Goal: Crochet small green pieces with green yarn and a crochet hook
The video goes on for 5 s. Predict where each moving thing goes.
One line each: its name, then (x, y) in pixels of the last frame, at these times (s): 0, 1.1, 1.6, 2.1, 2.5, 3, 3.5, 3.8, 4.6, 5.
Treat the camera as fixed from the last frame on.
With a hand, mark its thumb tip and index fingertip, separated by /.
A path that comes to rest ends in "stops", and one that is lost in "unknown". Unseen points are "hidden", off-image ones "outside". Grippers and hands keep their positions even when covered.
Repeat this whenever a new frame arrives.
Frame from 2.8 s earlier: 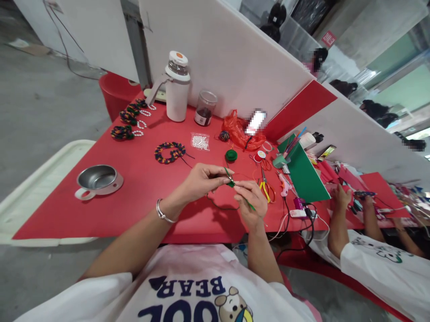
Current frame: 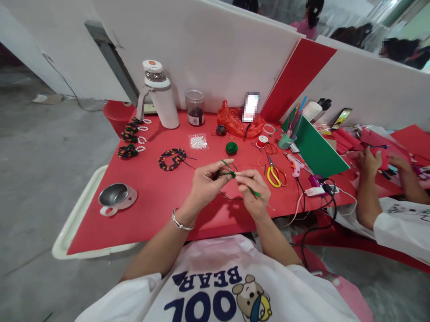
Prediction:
green-handled crochet hook: (251, 190) (255, 186) (262, 185) (255, 187) (249, 190) (257, 176) (261, 173) (263, 176) (249, 194) (244, 193)
small green crochet piece: (232, 175) (226, 179) (225, 185) (234, 175) (238, 174) (234, 179) (234, 181) (233, 180) (228, 173) (231, 173)
left hand: (235, 176)/(234, 162) (226, 183)/(231, 167) (221, 188)/(234, 176) (236, 177)/(236, 164) (240, 177)/(238, 165) (232, 181)/(236, 172) (232, 180)/(235, 175) (229, 179)/(235, 176) (228, 175)/(231, 169) (231, 175)/(230, 166)
right hand: (239, 186)/(235, 178) (242, 191)/(240, 182) (254, 191)/(246, 187) (243, 186)/(234, 178) (240, 188)/(235, 179) (260, 172)/(247, 176) (254, 174)/(245, 180) (251, 176)/(244, 182) (233, 189)/(228, 184) (228, 192)/(225, 188)

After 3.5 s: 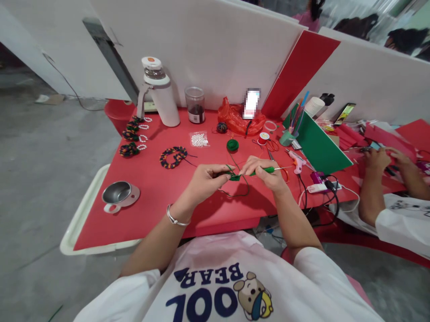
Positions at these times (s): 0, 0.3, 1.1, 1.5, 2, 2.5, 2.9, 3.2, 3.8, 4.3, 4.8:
green-handled crochet hook: (262, 170) (264, 173) (250, 190) (245, 190) (245, 190) (245, 190) (244, 191) (244, 191) (246, 189) (256, 184) (257, 181)
small green crochet piece: (234, 178) (234, 177) (229, 170) (231, 170) (230, 173) (231, 171) (230, 169) (230, 170) (229, 170) (231, 174) (235, 175)
left hand: (233, 177)/(236, 172) (230, 176)/(236, 173) (229, 172)/(231, 166) (231, 172)/(231, 163) (231, 176)/(234, 168) (231, 172)/(233, 167) (230, 169)/(233, 168) (230, 167)/(232, 167) (226, 170)/(230, 167) (228, 172)/(231, 169) (237, 175)/(238, 169)
right hand: (255, 171)/(246, 177) (252, 173)/(245, 178) (234, 186)/(229, 181) (229, 189)/(226, 185) (235, 188)/(230, 185) (236, 185)/(230, 184) (234, 185)/(227, 177) (235, 184)/(227, 178) (235, 183)/(227, 178) (243, 183)/(233, 180) (248, 177)/(238, 175)

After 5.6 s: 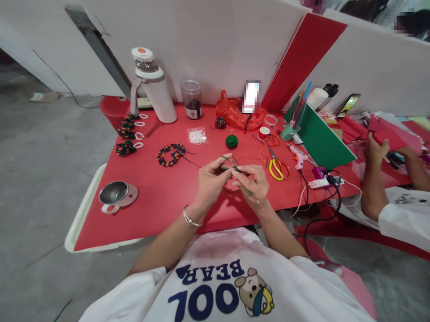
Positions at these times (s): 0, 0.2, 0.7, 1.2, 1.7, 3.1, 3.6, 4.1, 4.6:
green-handled crochet hook: (247, 188) (249, 190) (257, 187) (263, 189) (262, 185) (270, 188) (259, 183) (259, 178) (257, 178)
small green crochet piece: (236, 170) (236, 170) (231, 175) (228, 181) (235, 181) (228, 188) (241, 175) (237, 175) (236, 175)
left hand: (238, 169)/(232, 156) (238, 171)/(234, 156) (232, 175)/(232, 160) (226, 181)/(233, 166) (235, 182)/(239, 166) (226, 189)/(237, 177) (242, 179)/(241, 166) (235, 175)/(238, 166) (234, 175)/(236, 166)
right hand: (234, 183)/(233, 174) (233, 183)/(232, 172) (241, 192)/(239, 180) (247, 198)/(240, 188) (252, 187)/(243, 182) (259, 198)/(250, 190) (249, 183)/(241, 174) (253, 176)/(245, 172) (252, 176)/(243, 173)

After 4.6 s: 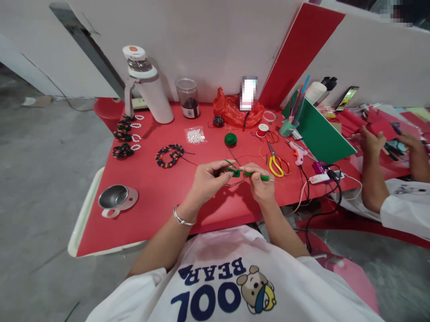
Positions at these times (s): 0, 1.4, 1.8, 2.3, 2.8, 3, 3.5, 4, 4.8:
green-handled crochet hook: (258, 176) (237, 161) (230, 154) (232, 157) (232, 158) stops
small green crochet piece: (236, 174) (226, 164) (221, 162) (222, 163) stops
left hand: (234, 174)/(236, 165) (228, 158)/(223, 160) (223, 157)/(220, 159) (224, 159)/(221, 159) stops
right hand: (253, 174)/(243, 171) (229, 164)/(229, 156) (224, 161)/(226, 155) (224, 164)/(224, 156) (226, 165)/(224, 155) (227, 164)/(224, 153) (229, 162)/(225, 154) (227, 164)/(224, 156) (227, 167)/(225, 155)

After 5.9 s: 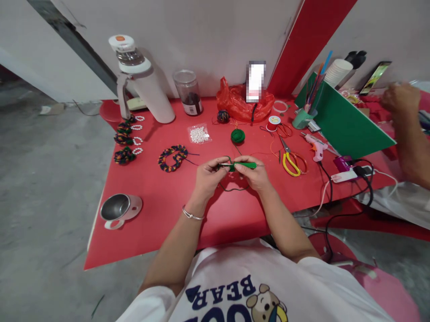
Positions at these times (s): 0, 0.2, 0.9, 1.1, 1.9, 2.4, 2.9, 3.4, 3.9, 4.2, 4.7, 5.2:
green-handled crochet hook: (245, 165) (248, 164) (247, 165) (247, 166) (243, 172) (248, 169) (253, 167) (254, 167) (259, 168) stops
small green crochet piece: (232, 167) (231, 167) (228, 165) (229, 166) (228, 165) (230, 168) (232, 173) stops
left hand: (232, 170)/(228, 159) (231, 168)/(228, 158) (224, 161)/(226, 159) (226, 161)/(225, 158) (227, 163)/(224, 153) (230, 170)/(229, 161) (230, 167)/(232, 173) (232, 176)/(232, 172) stops
right hand: (235, 166)/(234, 161) (236, 164)/(236, 161) (236, 163)/(232, 160) (235, 164)/(232, 162) (234, 167)/(228, 164) (238, 167)/(232, 164) (245, 170)/(239, 167) (242, 172)/(238, 170) (245, 175)/(242, 176) (243, 175)/(239, 175) (245, 170)/(240, 170) (245, 171)/(241, 171)

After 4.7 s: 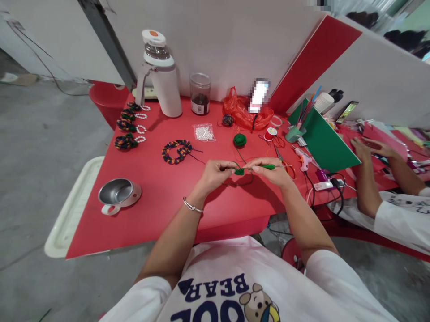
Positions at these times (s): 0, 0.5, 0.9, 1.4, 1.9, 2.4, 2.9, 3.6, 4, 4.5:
green-handled crochet hook: (265, 166) (264, 167) (262, 169) (260, 172) (256, 176) (249, 181) (244, 184) (247, 185) stops
left hand: (237, 172)/(240, 168) (236, 172)/(240, 169) (237, 171)/(239, 170) (235, 169)/(238, 168) (235, 169)/(239, 167) (231, 168)/(237, 166) (234, 166)/(236, 163) (235, 163)/(237, 162) (234, 165)/(239, 164) (240, 168)/(237, 160)
right hand: (251, 168)/(246, 168) (251, 169)/(246, 169) (249, 171)/(245, 171) (247, 171)/(242, 173) (245, 174)/(240, 174) (242, 176)/(235, 175) (238, 176)/(233, 170) (240, 178)/(234, 172) (241, 178)/(234, 172) (242, 179)/(237, 173)

